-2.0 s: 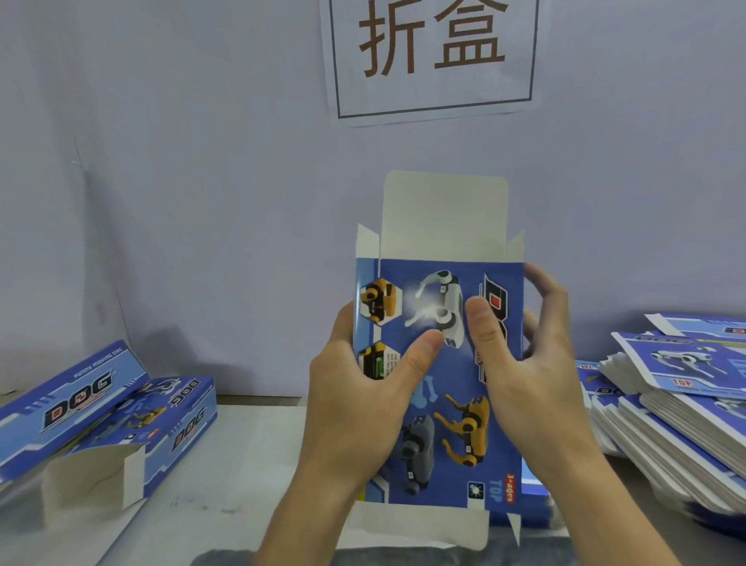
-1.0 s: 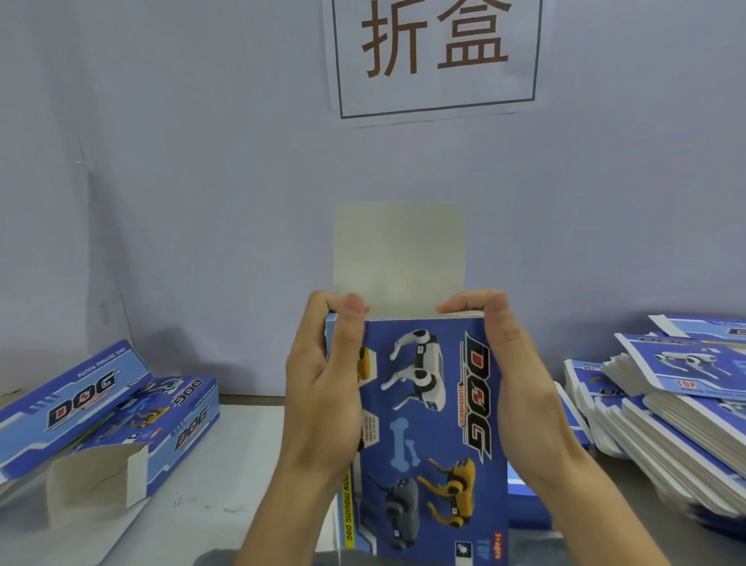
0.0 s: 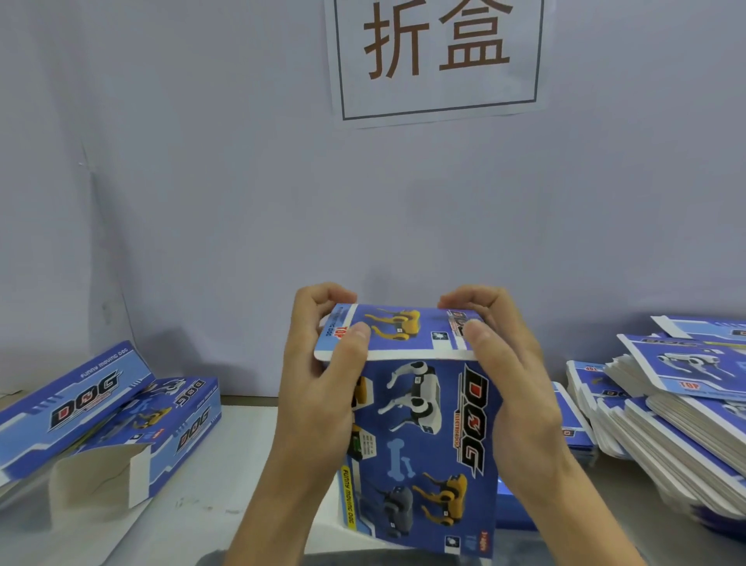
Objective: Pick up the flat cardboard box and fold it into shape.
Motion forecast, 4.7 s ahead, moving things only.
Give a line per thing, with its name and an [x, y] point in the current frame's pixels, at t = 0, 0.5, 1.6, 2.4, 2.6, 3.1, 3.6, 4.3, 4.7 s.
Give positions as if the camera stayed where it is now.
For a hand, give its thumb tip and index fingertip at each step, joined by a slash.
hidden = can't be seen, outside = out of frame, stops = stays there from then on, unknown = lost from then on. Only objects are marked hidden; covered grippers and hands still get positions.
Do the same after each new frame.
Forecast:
blue robot dog cardboard box: [415, 426] [420, 428] [424, 429] [441, 429] [431, 427] [435, 427] [389, 383] [440, 293] [387, 444]
left hand: [360, 323]/[363, 311] [374, 308]/[372, 302] [373, 307]/[369, 305] [413, 321]/[419, 317] [409, 327]/[389, 292] [431, 348]/[407, 333] [319, 304]/[316, 288] [381, 346]/[375, 354] [340, 320]/[312, 292]
right hand: [459, 327]/[446, 314] [453, 329]/[447, 307] [464, 304]/[444, 305] [501, 328]/[464, 322] [477, 310]/[458, 290] [469, 328]/[452, 332] [465, 307]/[468, 286] [477, 325]/[502, 297] [432, 410]/[433, 328]

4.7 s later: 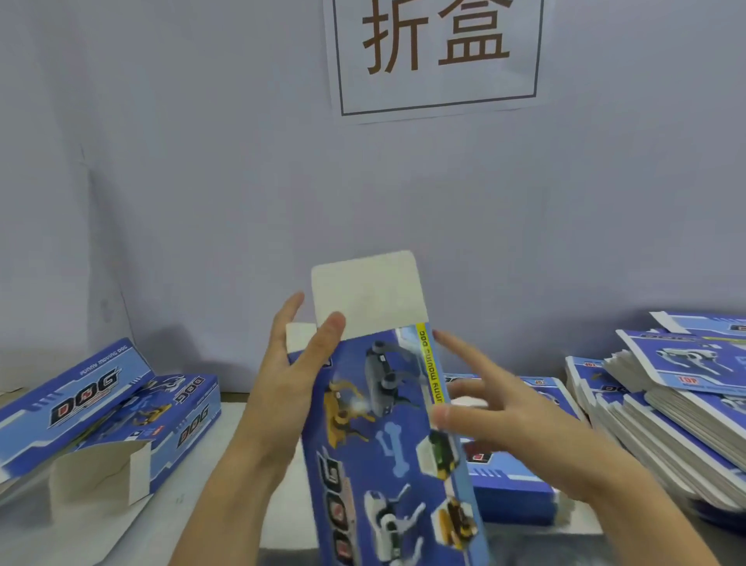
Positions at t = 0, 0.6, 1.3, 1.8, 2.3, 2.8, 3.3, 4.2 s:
blue robot dog cardboard box: [387, 438] [412, 457] [418, 463] [415, 464] [416, 455] [454, 407] [382, 277] hidden
blue robot dog cardboard box: [495, 467] [495, 467] [495, 467] [495, 467] [495, 467] [495, 467] [495, 467] [446, 456]
left hand: [340, 315]/[312, 288] [369, 335]/[358, 330] [360, 350]/[369, 322] [375, 358]/[375, 355] [377, 353]/[376, 349] [433, 431]/[388, 340] [330, 380]/[310, 320] [398, 459]/[403, 438]
right hand: [431, 405]/[432, 324] [424, 357]/[436, 313] [452, 359]/[428, 349] [436, 364]/[426, 357] [449, 355]/[435, 355] [507, 323]/[531, 306] [592, 386]/[557, 363] [432, 476]/[418, 435]

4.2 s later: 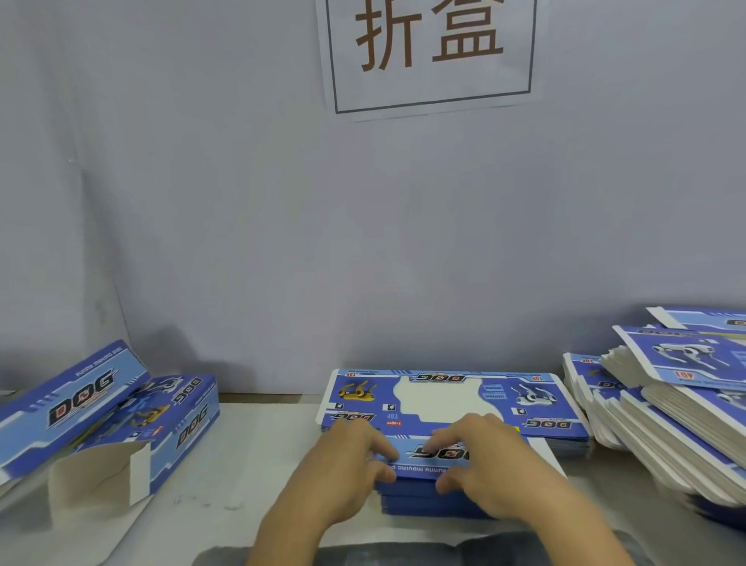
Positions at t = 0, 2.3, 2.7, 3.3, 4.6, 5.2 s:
blue robot dog cardboard box: [443, 455] [409, 403] [399, 407] [380, 413] [381, 429] [409, 431]
left hand: [396, 458]/[400, 437] [395, 323]/[390, 271] unknown
right hand: [429, 475]/[415, 434] [445, 292]/[415, 278] unknown

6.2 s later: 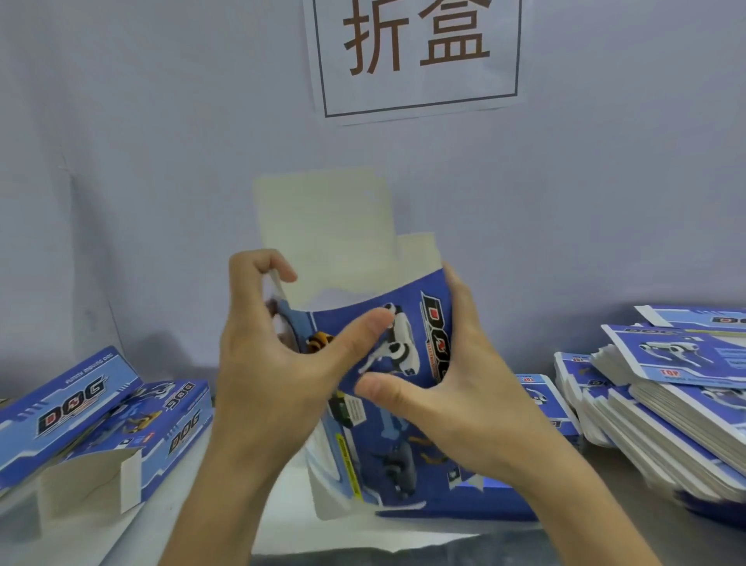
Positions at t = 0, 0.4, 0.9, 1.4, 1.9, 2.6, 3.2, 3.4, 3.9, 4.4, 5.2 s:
blue robot dog cardboard box: [373, 385] [397, 361] [383, 385] [418, 331] [409, 355] [407, 332] [413, 340] [393, 373] [396, 388] [396, 422] [389, 428]
left hand: [402, 315]/[303, 277] [380, 305]/[315, 246] [373, 307]/[354, 292] [444, 348]/[389, 318] [392, 315]/[366, 292] [453, 375]/[381, 261] [387, 310]/[344, 240] [364, 310]/[317, 246] [369, 305]/[333, 239] [328, 293]/[343, 323] [318, 307]/[331, 304]
right hand: [356, 387]/[417, 251] [442, 322]/[479, 254] [439, 331]/[457, 251] [468, 295]/[491, 252] [447, 300]/[452, 268] [488, 268]/[457, 339] [470, 288]/[513, 198] [429, 318]/[449, 222] [424, 332]/[450, 226] [442, 302]/[417, 317] [441, 326]/[417, 306]

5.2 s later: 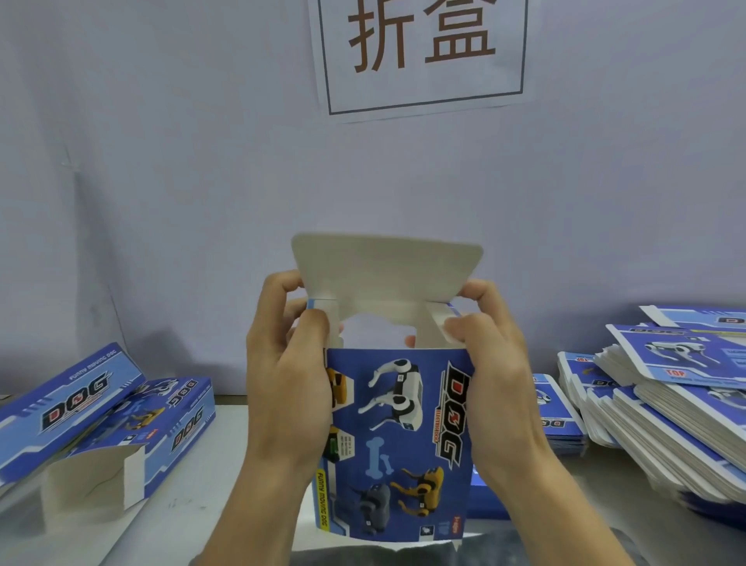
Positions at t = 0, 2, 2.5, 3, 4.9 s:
blue robot dog cardboard box: [394, 426] [478, 479] [478, 481] [459, 457] [417, 416]
left hand: [323, 304]/[336, 301] [374, 363]/[379, 354] [375, 373]/[379, 365] [442, 365]/[428, 353] [312, 256]/[354, 229]

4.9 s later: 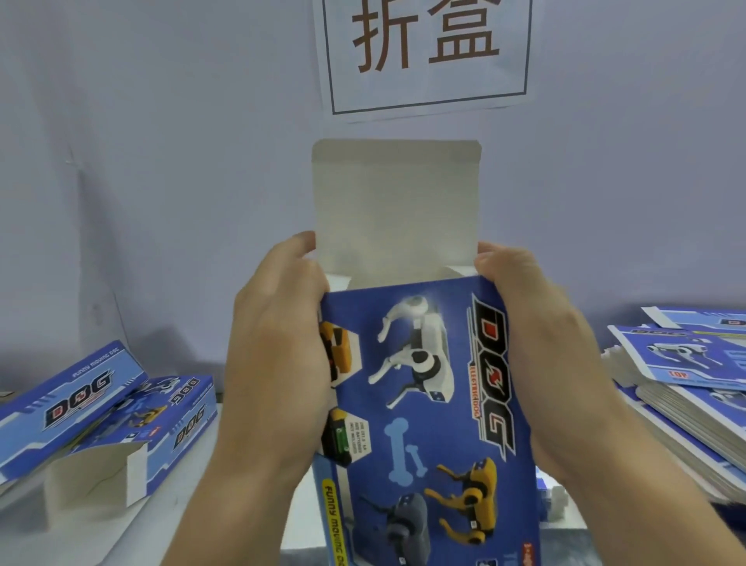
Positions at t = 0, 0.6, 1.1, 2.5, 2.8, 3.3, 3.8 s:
blue robot dog cardboard box: [422, 414] [418, 432] [418, 425] [411, 428] [406, 414] [331, 312] [411, 361]
left hand: [318, 255]/[360, 229] [348, 307]/[373, 312] [358, 305]/[363, 298] [393, 324]/[389, 329] [375, 330]/[373, 310] [237, 313]/[252, 327] [360, 327]/[340, 319]
right hand: [456, 270]/[427, 295] [455, 304]/[448, 312] [469, 304]/[446, 283] [473, 312]/[452, 337] [477, 286]/[449, 279] [359, 337]/[367, 391] [442, 359]/[453, 318]

